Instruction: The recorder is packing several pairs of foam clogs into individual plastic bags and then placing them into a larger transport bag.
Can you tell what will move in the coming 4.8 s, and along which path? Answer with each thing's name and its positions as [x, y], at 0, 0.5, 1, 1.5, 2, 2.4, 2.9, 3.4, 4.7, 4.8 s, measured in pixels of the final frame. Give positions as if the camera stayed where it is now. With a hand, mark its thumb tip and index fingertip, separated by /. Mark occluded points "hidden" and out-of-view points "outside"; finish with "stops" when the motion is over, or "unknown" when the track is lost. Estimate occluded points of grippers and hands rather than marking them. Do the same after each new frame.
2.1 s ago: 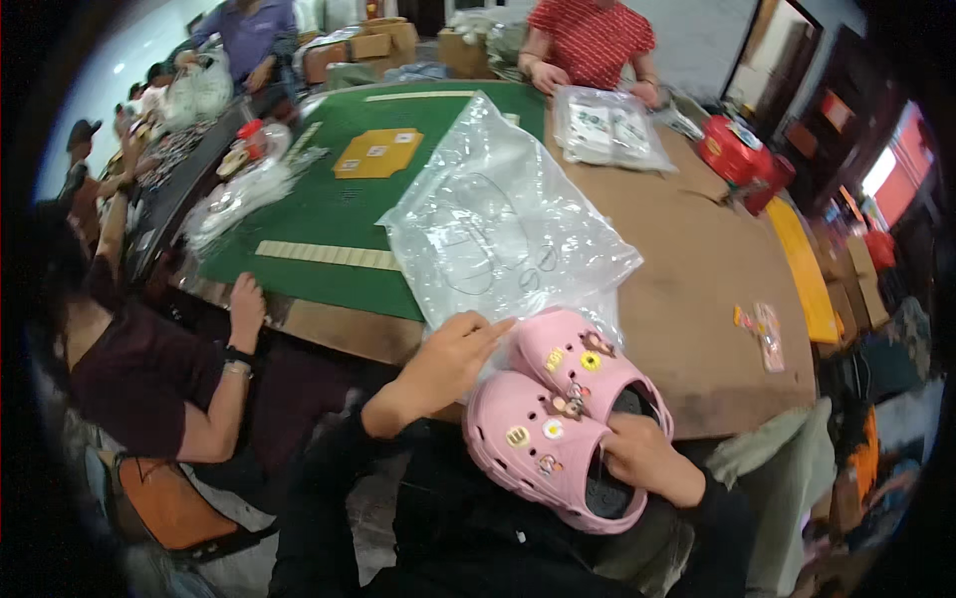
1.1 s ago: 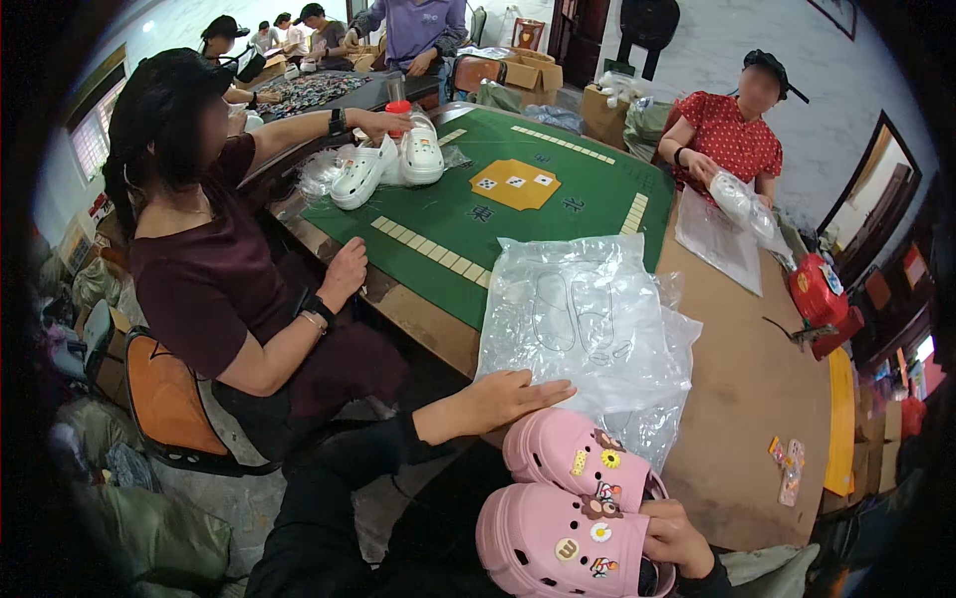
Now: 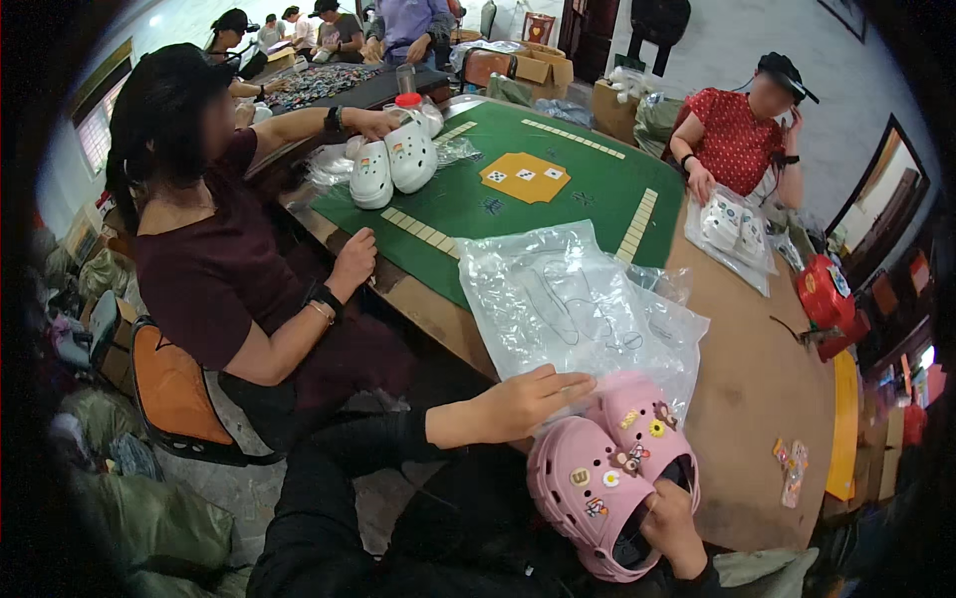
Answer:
pair of pink foam clogs: [615, 469] [601, 471] [610, 451] [633, 440] [649, 450] [626, 437] [618, 429] stops
clear plastic bag with shoe outline print: [565, 311] [568, 317] [577, 321] [628, 311] [648, 324] [635, 314] [619, 310] [615, 317] [623, 312] [623, 312]
left hand: [553, 413]/[590, 381] [550, 413]/[585, 399] [548, 412]/[572, 390] [597, 405]/[614, 395] [602, 428]/[604, 382] [567, 389]/[578, 390] [565, 386]/[579, 394] [583, 444]/[590, 399] [575, 432]/[568, 382] [586, 444]/[572, 383]
right hand: [648, 511]/[637, 498] [626, 518]/[635, 508] [643, 473]/[637, 458] [633, 476]/[639, 463] [652, 490]/[659, 470] [622, 466]/[626, 457] [619, 446]/[622, 442] [639, 459]/[645, 451] [694, 430]/[713, 400] [697, 421]/[707, 392]

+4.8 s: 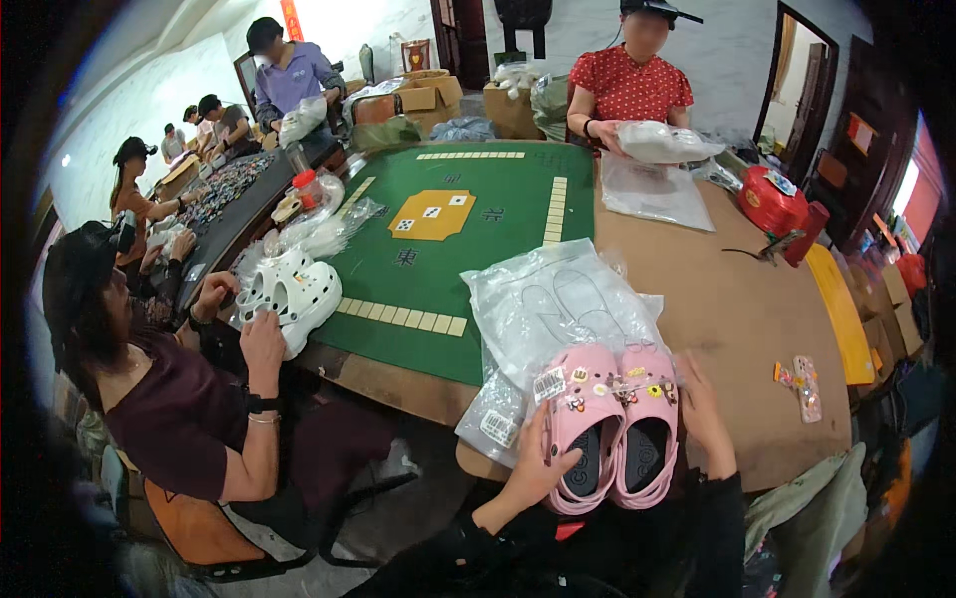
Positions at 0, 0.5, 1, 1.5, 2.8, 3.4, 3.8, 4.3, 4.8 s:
pair of pink foam clogs: [609, 425] [603, 422] [601, 427] [599, 433] [590, 422] [596, 422] [592, 419] stops
clear plastic bag with shoe outline print: [565, 314] [576, 313] [594, 319] [605, 330] [613, 328] [601, 335] [588, 339] stops
left hand: [575, 452]/[539, 401] [556, 441]/[533, 398] [549, 437]/[544, 396] [548, 436]/[537, 409] [546, 490]/[525, 410] [557, 484]/[520, 405] [540, 442]/[499, 391] [547, 463]/[527, 400] [567, 475]/[533, 402]
right hand: [683, 387]/[681, 355] [678, 385]/[676, 367] [675, 417]/[675, 395] [677, 441]/[680, 433] [633, 462]/[660, 438] [629, 489]/[664, 430] [629, 531]/[669, 430] [615, 525]/[666, 437] [619, 524]/[667, 433]

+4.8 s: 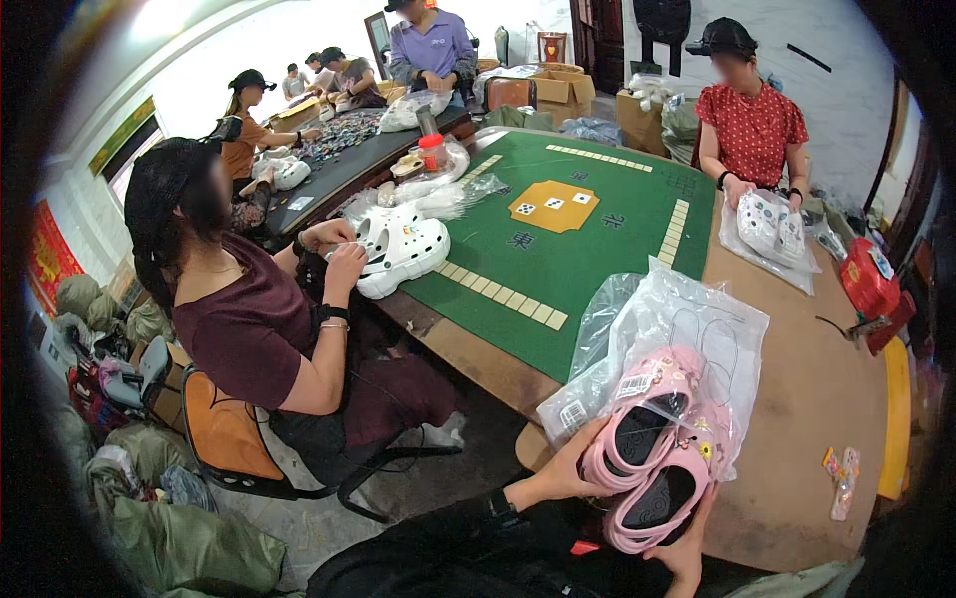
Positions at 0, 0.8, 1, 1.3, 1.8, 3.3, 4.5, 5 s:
pair of pink foam clogs: [660, 446] [662, 437] [663, 433] [667, 419] [674, 411] [675, 392] [682, 381] [691, 378]
clear plastic bag with shoe outline print: [681, 366] [686, 362] [690, 362] [691, 366] [688, 382] [682, 375] [686, 377] [695, 380]
left hand: [610, 496]/[606, 415] [602, 484]/[598, 407] [605, 484]/[601, 410] [611, 477]/[601, 416] [589, 448]/[584, 436] [580, 448]/[582, 442] [581, 448]/[581, 444] [573, 444]/[573, 438]
right hand: [636, 559]/[714, 485] [637, 544]/[719, 479] [643, 540]/[722, 476] [654, 528]/[718, 475] [665, 511]/[705, 494] [602, 455]/[609, 455] [599, 453]/[614, 433] [662, 487]/[671, 485]

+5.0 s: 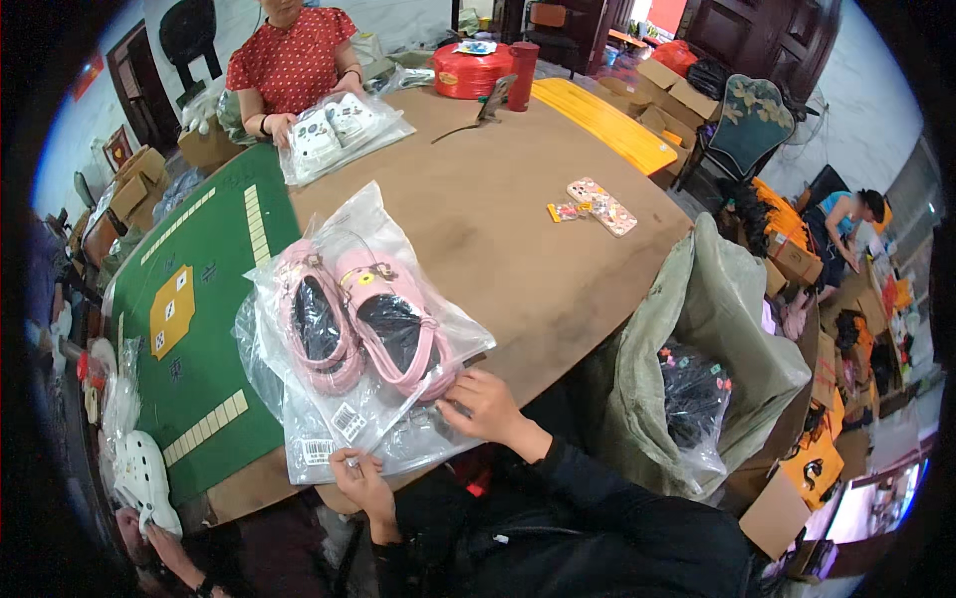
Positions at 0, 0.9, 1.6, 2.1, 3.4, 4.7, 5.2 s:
left hand: [362, 455]/[355, 452] [365, 454]/[360, 451] [372, 448]/[367, 447] [375, 447]/[370, 446] [386, 442]/[378, 440] [386, 443]/[378, 441] [378, 444]/[373, 443]
right hand: [443, 406]/[447, 396] [417, 363]/[433, 359] [433, 377]/[442, 371] [443, 382]/[452, 378] [451, 375]/[459, 375] stops

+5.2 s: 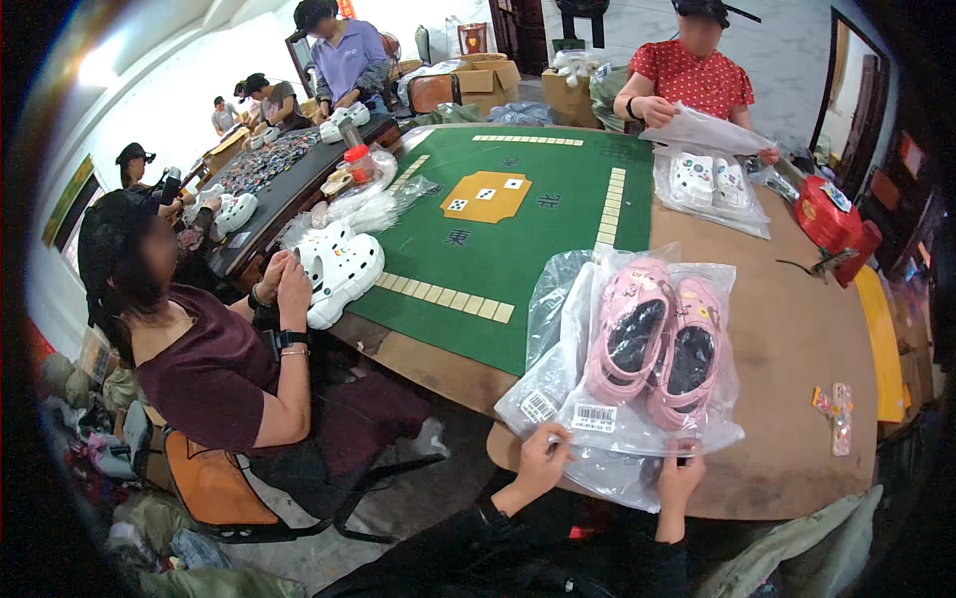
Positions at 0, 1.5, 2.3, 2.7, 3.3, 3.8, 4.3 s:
pair of pink foam clogs: [659, 344] [648, 354] [634, 374] [630, 369] [637, 370] stops
clear plastic bag with shoe outline print: [654, 354] [641, 371] [623, 386] [621, 381] [629, 382] stops
left hand: [568, 440]/[566, 435] [507, 420]/[523, 404] [503, 418]/[528, 405] [530, 460]/[536, 459] [600, 514]/[597, 524] [600, 511]/[599, 524] [490, 522]/[473, 538]
right hand: [669, 442]/[672, 451] [696, 470]/[704, 467] [565, 498]/[565, 494] [572, 492]/[565, 486] [594, 503]/[599, 490] [602, 504]/[608, 493] [605, 507]/[608, 495]

